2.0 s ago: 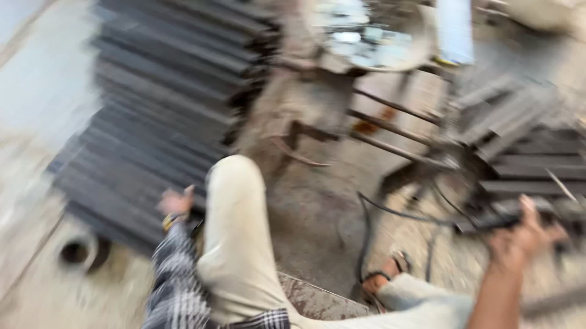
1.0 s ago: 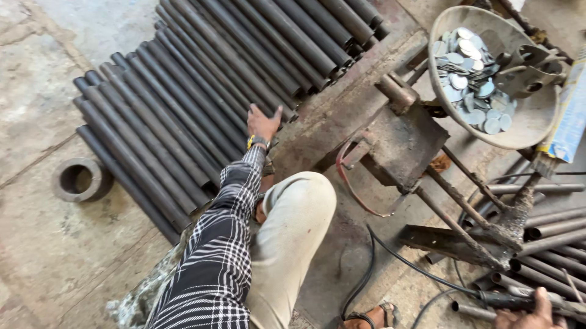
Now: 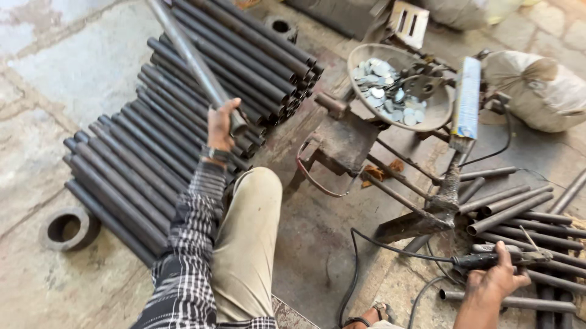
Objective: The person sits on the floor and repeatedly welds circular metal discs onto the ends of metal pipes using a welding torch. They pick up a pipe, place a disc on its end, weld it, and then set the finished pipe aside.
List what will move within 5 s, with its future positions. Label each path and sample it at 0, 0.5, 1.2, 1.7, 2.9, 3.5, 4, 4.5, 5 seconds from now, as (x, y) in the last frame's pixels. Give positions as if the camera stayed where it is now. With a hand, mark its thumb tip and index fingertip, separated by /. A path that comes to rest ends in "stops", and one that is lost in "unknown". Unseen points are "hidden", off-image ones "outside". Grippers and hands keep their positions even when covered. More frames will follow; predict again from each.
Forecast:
welding torch (electrode holder): (499, 259) (507, 301) (493, 268) (483, 260) (479, 248) (485, 248) (483, 245) (475, 259) (484, 254)
dark steel pipe: (192, 57) (330, 106) (361, 175) (350, 170) (362, 183) stops
handful of shiny metal discs: hidden hidden hidden hidden hidden (364, 72) (367, 58) (380, 64) (378, 71)
left hand: (237, 99)/(233, 100) (343, 136)/(342, 118) (355, 200)/(354, 183) (350, 193)/(345, 174) (370, 92)/(372, 67) (355, 77)/(366, 71) (363, 63)/(365, 56) (387, 36)/(383, 42) (384, 62)/(387, 58)
right hand: (499, 243)/(521, 259) (511, 286)/(532, 304) (492, 256)/(517, 269) (478, 250)/(503, 260) (477, 238)/(497, 248) (481, 243)/(502, 249) (479, 240)/(500, 246) (475, 249)/(492, 258) (483, 246)/(498, 255)

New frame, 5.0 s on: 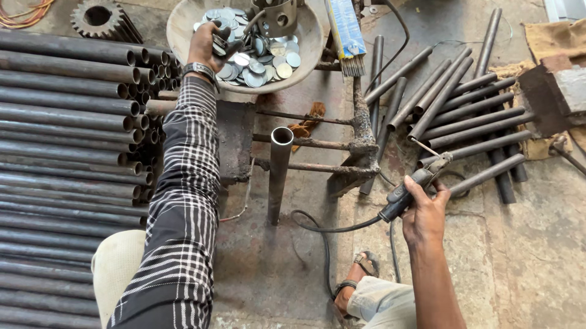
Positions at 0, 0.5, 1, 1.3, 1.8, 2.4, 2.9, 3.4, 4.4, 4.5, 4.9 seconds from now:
welding torch (electrode holder): (415, 186) (409, 184) (386, 186) (376, 185) (339, 186) (327, 182) (330, 181) (330, 182) (315, 179) (315, 181) (312, 188)
handful of shiny metal discs: (221, 42) (203, 78) (206, 134) (205, 137) (195, 147) (197, 143) (197, 144) (205, 143) (189, 150) stops
shiny metal disc: hidden hidden hidden hidden hidden hidden hidden (207, 132) (263, 131) (272, 135) (273, 137)
left hand: (217, 29)/(220, 21) (216, 58)/(222, 63) (204, 152)/(203, 135) (206, 148)/(205, 137) (203, 156)/(200, 127) (207, 145)/(206, 131) (206, 127)/(204, 117) (209, 154)/(211, 134) (265, 142)/(265, 127) (275, 145)/(270, 122) (276, 147)/(271, 120)
right hand: (409, 181)/(429, 176) (401, 178)/(423, 174) (374, 182)/(400, 175) (362, 183)/(391, 174) (322, 186)/(355, 168) (309, 186)/(341, 165) (311, 185)/(342, 165) (308, 188)/(342, 165) (294, 189)/(330, 163) (292, 193)/(330, 166) (288, 200)/(326, 172)

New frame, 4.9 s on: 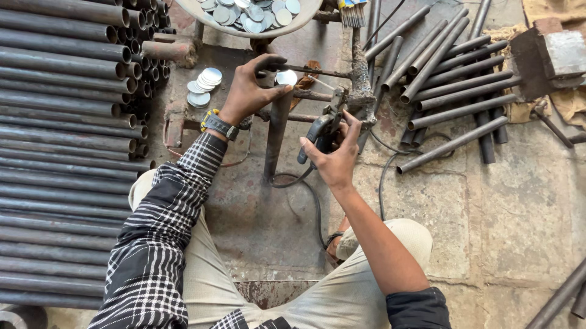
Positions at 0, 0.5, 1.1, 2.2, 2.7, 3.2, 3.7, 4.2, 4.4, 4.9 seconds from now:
welding torch (electrode holder): (325, 127) (325, 126) (323, 128) (326, 123) (329, 130) (321, 130) (310, 124) (299, 125) (294, 127) (291, 128)
shiny metal disc: (287, 78) (291, 76) (293, 77) hidden (285, 73) (276, 80) (263, 75) (260, 81) (260, 79) (258, 77)
left hand: (290, 88)/(286, 59) (290, 86)/(283, 74) (284, 86)/(278, 79) (245, 77)/(242, 64) (280, 144)/(264, 128) (287, 137)/(272, 122) (284, 133)/(271, 118) (282, 161)/(263, 149) (282, 189)/(267, 175) (276, 192)/(268, 184)
right hand: (302, 139)/(339, 112) (298, 139)/(336, 111) (298, 141)/(332, 113) (302, 142)/(333, 111) (304, 138)/(346, 115) (295, 138)/(333, 115) (285, 143)/(318, 115) (274, 148)/(307, 114) (271, 152)/(304, 118) (270, 151)/(301, 117)

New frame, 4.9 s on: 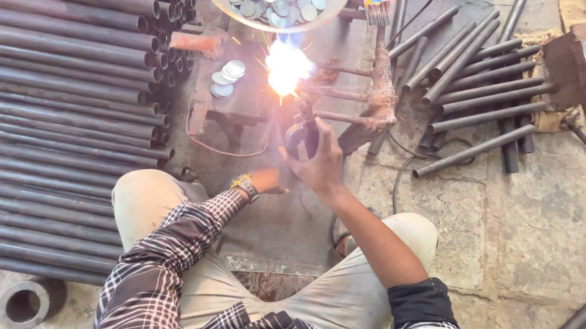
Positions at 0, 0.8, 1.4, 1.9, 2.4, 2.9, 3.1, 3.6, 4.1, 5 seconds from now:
welding torch (electrode holder): (304, 128) (370, 140) (563, 200) outside outside (547, 193) (519, 174) (456, 130) (441, 121) (450, 131)
dark steel pipe: (285, 130) (281, 122) (267, 115) (356, 154) (503, 117) stops
dark steel pipe: hidden hidden hidden hidden hidden hidden hidden (62, 72) (91, 56) (63, 76)
shiny metal disc: (275, 76) (272, 72) (269, 69) (484, 161) hidden hidden hidden hidden hidden hidden
left hand: (285, 192)/(278, 183) (269, 156)/(260, 151) (282, 126)/(271, 114) (358, 168)/(361, 153) (488, 119)/(526, 110) (270, 89)/(272, 80) (169, 41)/(165, 37) (127, 81)/(115, 92) (145, 49)/(132, 74) (123, 70)/(108, 90)
right hand: (282, 150)/(315, 118) (346, 135)/(392, 123) (563, 186)/outside outside outside (556, 177)/(571, 193) (522, 161)/(551, 172) (450, 118)/(481, 120) (432, 110)/(461, 110) (443, 119)/(470, 122)

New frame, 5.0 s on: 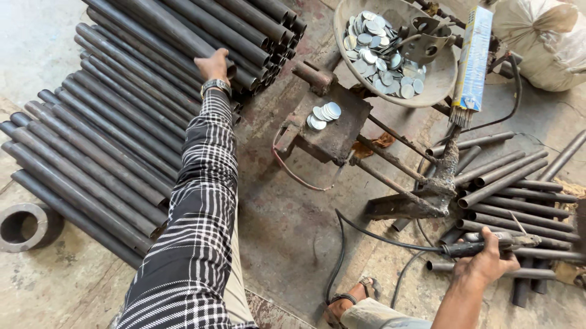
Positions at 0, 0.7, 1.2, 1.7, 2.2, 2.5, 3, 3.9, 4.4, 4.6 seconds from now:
welding torch (electrode holder): (487, 245) (494, 254) (497, 273) (499, 285) (501, 274) (491, 266) (451, 225) (508, 266) outside outside
dark steel pipe: (176, 31) (193, 2) (314, 98) (408, 205) (348, 168) (348, 162) (371, 181) (371, 181) (340, 172) (335, 167)
left hand: (225, 50)/(199, 59) (229, 20)/(191, 5) (335, 92)/(309, 38) (376, 226)/(382, 195) (340, 189)/(336, 162) (343, 182)/(335, 160) (371, 167)/(370, 154) (385, 143)/(380, 126) (326, 215)/(332, 212) (324, 194)/(322, 189)
right hand: (486, 232)/(509, 246) (489, 238)/(514, 254) (496, 261)/(526, 277) (504, 270)/(529, 288) (495, 261)/(523, 277) (484, 252)/(519, 267) (432, 218)/(472, 217) (487, 252)/(538, 277) (549, 323)/outside (553, 326)/outside

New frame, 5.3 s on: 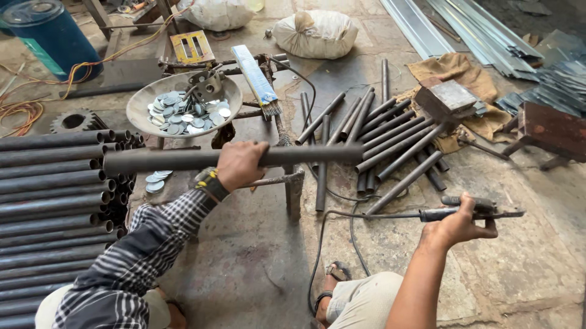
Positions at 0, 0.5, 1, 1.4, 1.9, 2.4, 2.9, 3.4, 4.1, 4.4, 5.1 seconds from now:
welding torch (electrode holder): (467, 211) (434, 198) (387, 180) (352, 170) (278, 181) (258, 182) (256, 189) (249, 187) (245, 187) (242, 188) (235, 190)
dark steel pipe: (233, 158) (223, 169) (227, 198) (216, 192) (203, 203) stops
shiny metal disc: hidden hidden hidden hidden hidden (163, 171) (168, 180) (189, 164) (202, 164) stops
left hand: (266, 167)/(263, 153) (255, 197)/(242, 179) (245, 219)/(229, 210) (238, 211)/(217, 201) (210, 203)/(205, 199) (169, 174)/(155, 169) (174, 183)/(163, 175) (188, 171)/(183, 162) (201, 170)/(196, 164) stops
right hand: (467, 195)/(492, 211) (426, 188)/(452, 192) (374, 176)/(410, 173) (333, 171)/(373, 160) (264, 190)/(287, 170) (243, 191)/(266, 166) (241, 199)/(264, 172) (234, 200)/(256, 172) (230, 202)/(252, 173) (227, 203)/(249, 173) (218, 211)/(239, 177)

